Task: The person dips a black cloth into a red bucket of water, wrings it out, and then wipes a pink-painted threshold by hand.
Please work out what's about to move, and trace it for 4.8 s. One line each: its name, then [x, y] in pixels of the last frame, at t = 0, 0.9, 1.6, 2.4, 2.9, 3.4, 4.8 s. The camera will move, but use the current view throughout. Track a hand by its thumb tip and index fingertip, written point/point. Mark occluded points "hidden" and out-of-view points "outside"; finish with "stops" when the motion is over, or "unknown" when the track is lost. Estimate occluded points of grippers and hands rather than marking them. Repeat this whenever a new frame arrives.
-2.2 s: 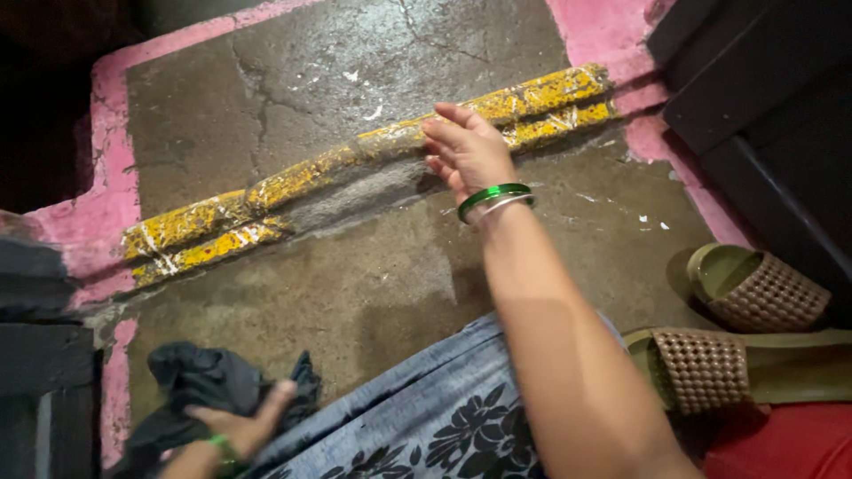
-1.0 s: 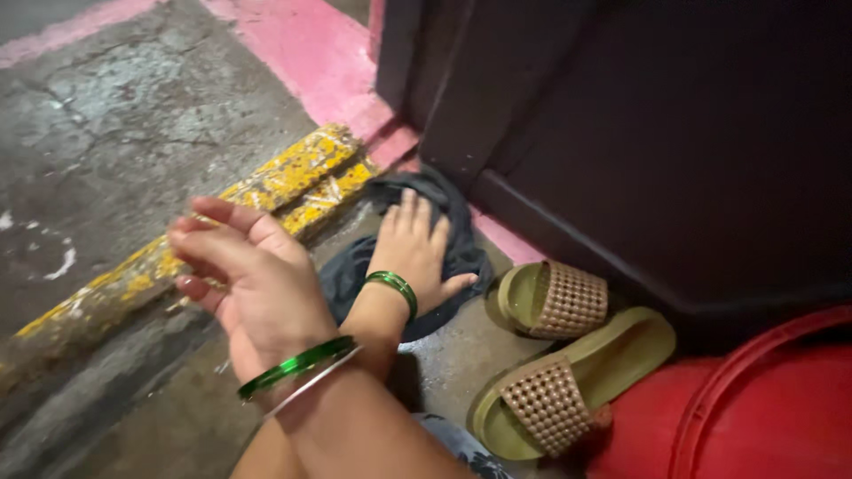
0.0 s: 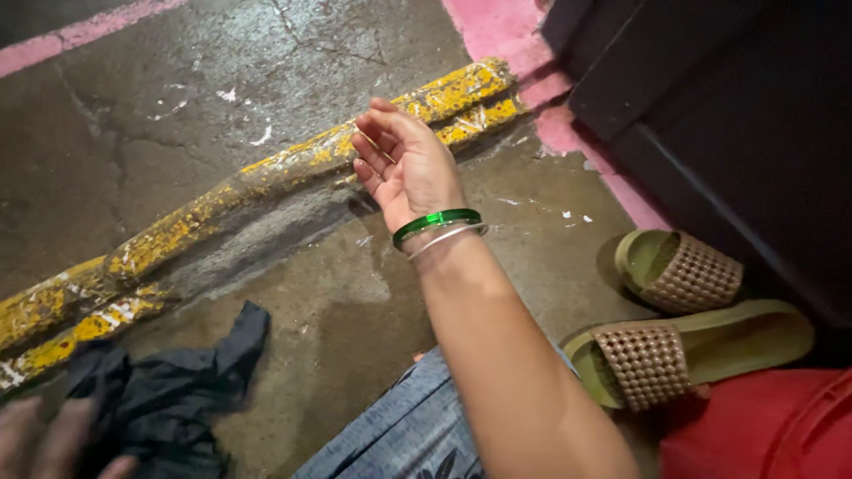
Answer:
black cloth: [166, 392] [511, 167] [408, 288] [540, 174] [518, 100] [266, 335] [209, 334]
left hand: [119, 461]/[93, 414] [561, 212]/[558, 156] [439, 332]/[456, 293] [527, 189]/[549, 151] [413, 141]/[423, 105] [270, 387]/[261, 342] [170, 285]/[137, 261]
right hand: [383, 116]/[379, 104] [399, 105]/[389, 95] [410, 111]/[405, 101] [427, 104]/[417, 91] [472, 102]/[460, 86] [410, 114]/[400, 113] [368, 121]/[362, 122]

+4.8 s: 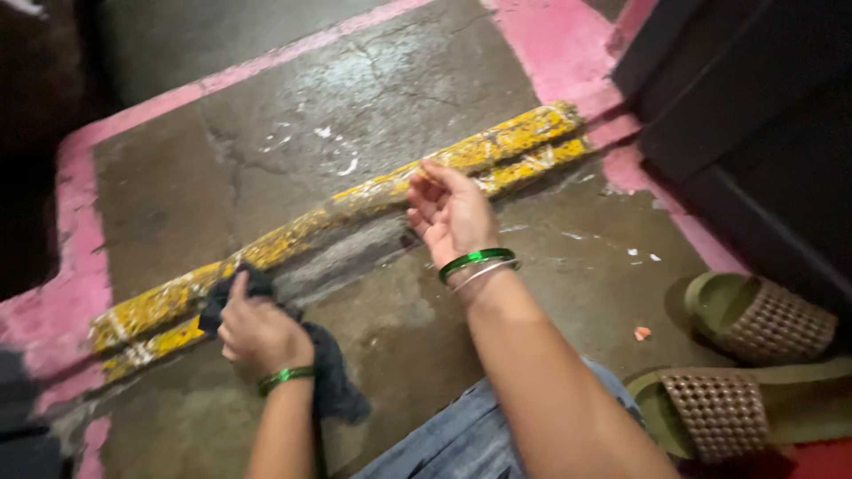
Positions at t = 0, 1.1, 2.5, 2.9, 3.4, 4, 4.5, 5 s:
black cloth: [286, 339] [571, 124] outside [351, 389] [401, 299] [157, 423] outside [280, 460]
left hand: [261, 294]/[239, 273] [605, 151]/[630, 109] [170, 461]/[103, 461] [428, 403]/[374, 360] [416, 327]/[410, 284] [168, 407]/[114, 386] outside [360, 402]/[270, 422]
right hand: [434, 163]/[428, 163] [603, 144]/[607, 133] [466, 155]/[461, 154] [455, 160]/[449, 159] [456, 167]/[445, 164] [441, 174]/[431, 173] [433, 173]/[426, 172] [426, 167]/[420, 164]

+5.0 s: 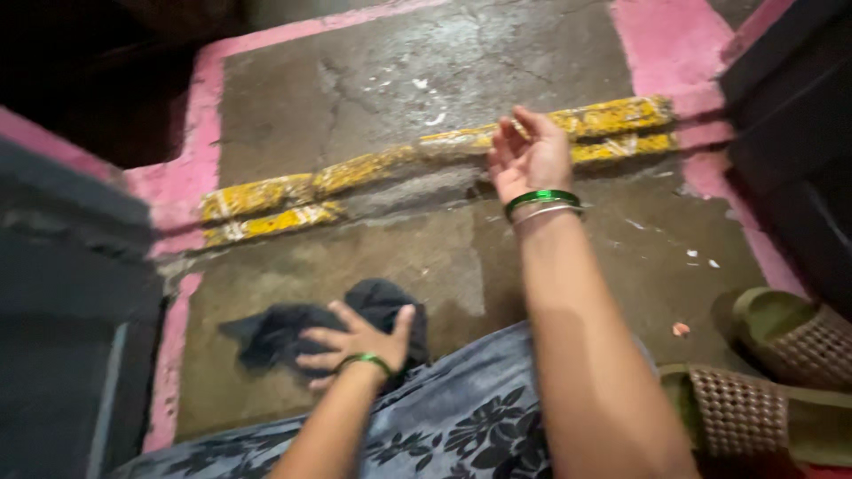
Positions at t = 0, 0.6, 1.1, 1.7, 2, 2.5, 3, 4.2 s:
black cloth: [333, 333] [644, 194] [693, 284] [675, 313] [534, 261] [243, 345] [275, 381] [307, 313]
left hand: [408, 307]/[330, 303] [672, 260]/[687, 188] [685, 262]/[731, 266] [655, 316]/[696, 308] [537, 260]/[555, 238] [242, 333]/[230, 301] [259, 367]/[218, 393] [242, 290]/[207, 290]
right hand: [527, 112]/[520, 110] [569, 92]/[563, 85] [610, 97]/[600, 91] [604, 98]/[596, 90] [591, 101]/[584, 101] [535, 117]/[525, 118] [514, 123]/[504, 123] [557, 139]/[546, 138]

